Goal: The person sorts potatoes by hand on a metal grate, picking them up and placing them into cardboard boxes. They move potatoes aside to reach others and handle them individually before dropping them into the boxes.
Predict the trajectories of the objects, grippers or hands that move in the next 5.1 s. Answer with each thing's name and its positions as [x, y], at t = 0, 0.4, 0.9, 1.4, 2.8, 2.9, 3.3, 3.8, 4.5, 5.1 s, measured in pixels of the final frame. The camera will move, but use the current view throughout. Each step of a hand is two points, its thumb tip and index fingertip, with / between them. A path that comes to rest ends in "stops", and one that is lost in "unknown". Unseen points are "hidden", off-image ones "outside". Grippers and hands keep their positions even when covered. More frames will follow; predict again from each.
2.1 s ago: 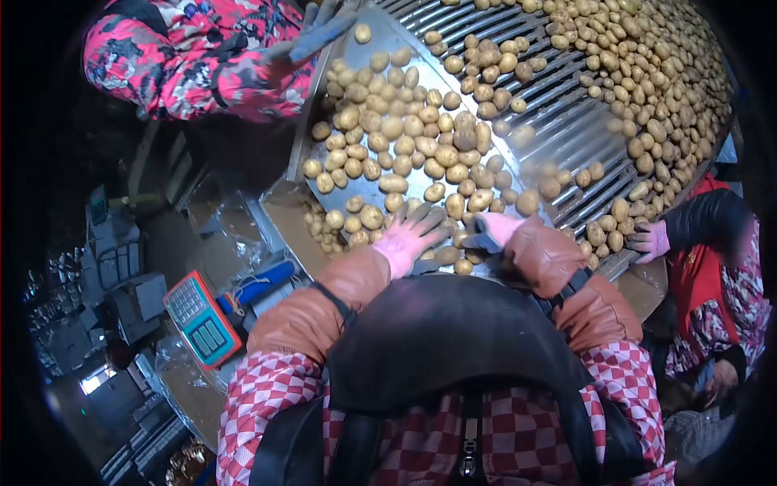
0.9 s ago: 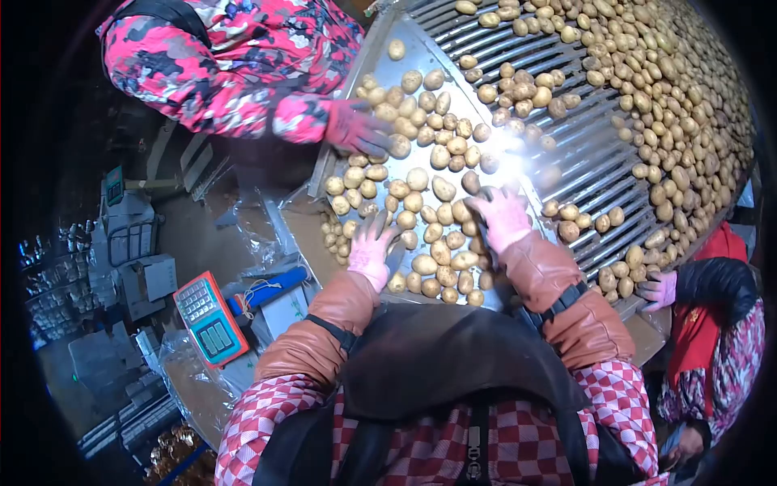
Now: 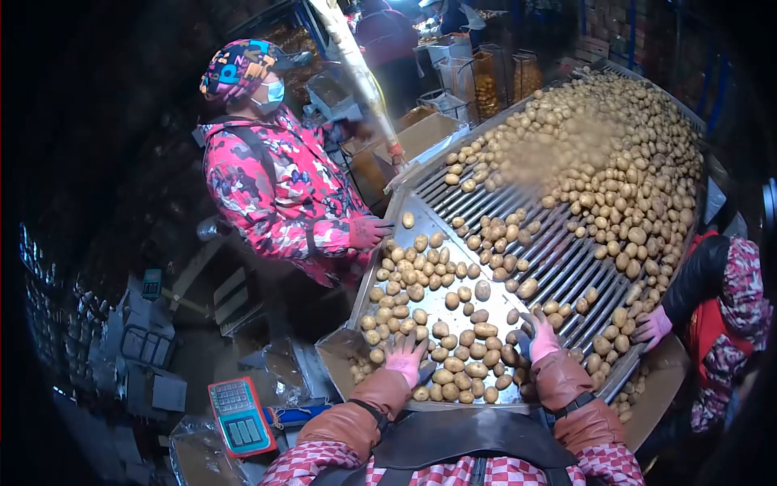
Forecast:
long yellow potato: [527, 288] [527, 288] [527, 288] [527, 288] [527, 288] [527, 288] [526, 300] [523, 319] [570, 352] hidden
left hand: [437, 365]/[433, 339] [429, 379]/[431, 354] [457, 373]/[459, 345] [436, 386]/[436, 359] [445, 355]/[440, 327] [433, 360]/[425, 332] [419, 373]/[419, 351] [439, 322]/[434, 296] [455, 382]/[466, 356] [455, 376]/[467, 354]
right hand: [528, 331]/[529, 318] [505, 382]/[508, 383] [505, 374]/[505, 363] [500, 373]/[496, 348] [489, 377]/[486, 367] [503, 363]/[500, 354] [526, 294]/[529, 271] [525, 327]/[525, 306] [592, 349]/[572, 335] [608, 386]/[602, 381]

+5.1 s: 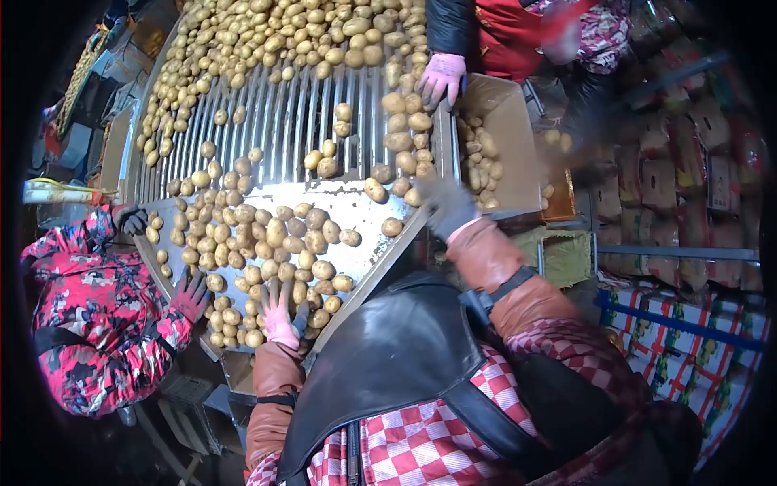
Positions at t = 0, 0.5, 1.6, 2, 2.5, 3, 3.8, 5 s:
left hand: [308, 306]/[292, 281] [269, 300]/[243, 286] [297, 331]/[272, 315] [268, 298]/[240, 285] [312, 309]/[280, 282] [302, 321]/[269, 306] [297, 331]/[274, 316] [262, 247]/[235, 235]
right hand: [444, 175]/[433, 175] [357, 210]/[341, 209] [297, 209]/[288, 193] [331, 258]/[301, 251] [326, 251]/[298, 245] [330, 251]/[299, 246] [342, 246]/[320, 239] [326, 232]/[320, 232]

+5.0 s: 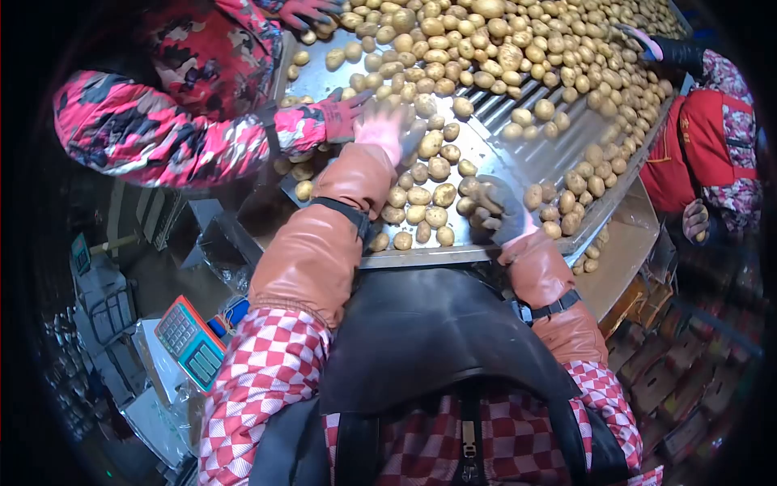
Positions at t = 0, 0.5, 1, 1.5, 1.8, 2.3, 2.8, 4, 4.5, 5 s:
small brownish potato: [486, 196] [578, 232] hidden hidden hidden hidden hidden hidden hidden hidden
round blemished potato: hidden hidden hidden [442, 199] [417, 186] [504, 192] [490, 221] [566, 237] [629, 280] hidden
oblong blemished potato: [430, 145] [430, 145] [430, 145] [430, 145] [430, 145] [462, 181] [488, 214] [666, 226] [687, 278] hidden
left hand: [427, 139]/[412, 106] [366, 205]/[355, 182] [393, 159]/[384, 126] [393, 234]/[388, 202] [379, 229]/[369, 205] [421, 166]/[425, 139] [412, 164]/[407, 140] [404, 97]/[389, 75] [387, 113]/[389, 92] [555, 206]/[561, 188]
right hand: [497, 188]/[482, 179] [596, 227]/[583, 216] [570, 209]/[554, 197] [482, 196]/[473, 182] [446, 210]/[425, 197] [515, 186]/[498, 175] [491, 193]/[472, 179] [590, 229]/[566, 196] [623, 263]/[620, 261] [595, 220]/[580, 203]

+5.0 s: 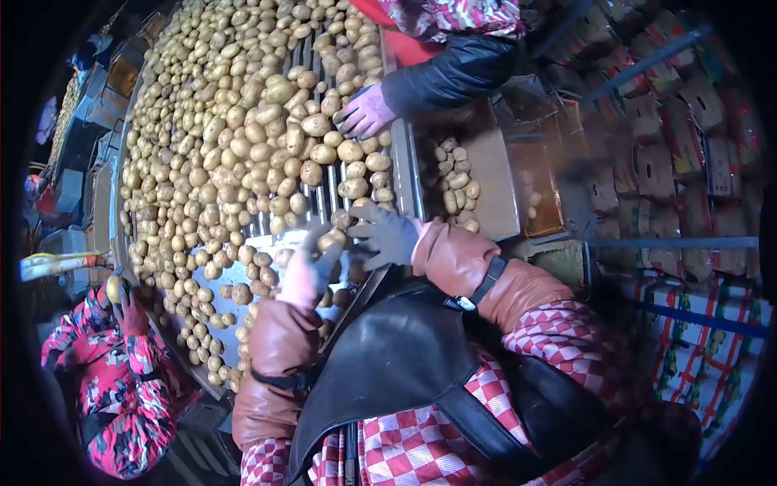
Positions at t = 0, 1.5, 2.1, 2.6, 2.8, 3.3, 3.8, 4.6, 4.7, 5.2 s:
oval yellow potato: [330, 242] [567, 262] hidden hidden hidden hidden hidden hidden hidden hidden
large oblong spotted potato: hidden hidden hidden hidden hidden hidden hidden [318, 248] [338, 243] [410, 230]
small yellow potato: hidden hidden hidden hidden hidden hidden hidden [347, 257] [362, 257] [423, 257]
left hand: [338, 247]/[329, 227] [295, 339]/[288, 322] [289, 359]/[270, 346] [273, 354]/[257, 344] [262, 307]/[243, 297] [291, 323]/[272, 305] [291, 346]/[272, 331] [295, 346]/[274, 332] [296, 345]/[275, 331] [323, 314]/[318, 286]
right hand: [368, 222]/[350, 219] [551, 257]/[557, 253] [304, 277]/[296, 275] [332, 242]/[321, 233] [375, 219]/[371, 215] [367, 206]/[366, 205] [385, 222]/[381, 208] [325, 254]/[315, 244] [343, 253]/[335, 235] [434, 213]/[403, 231]

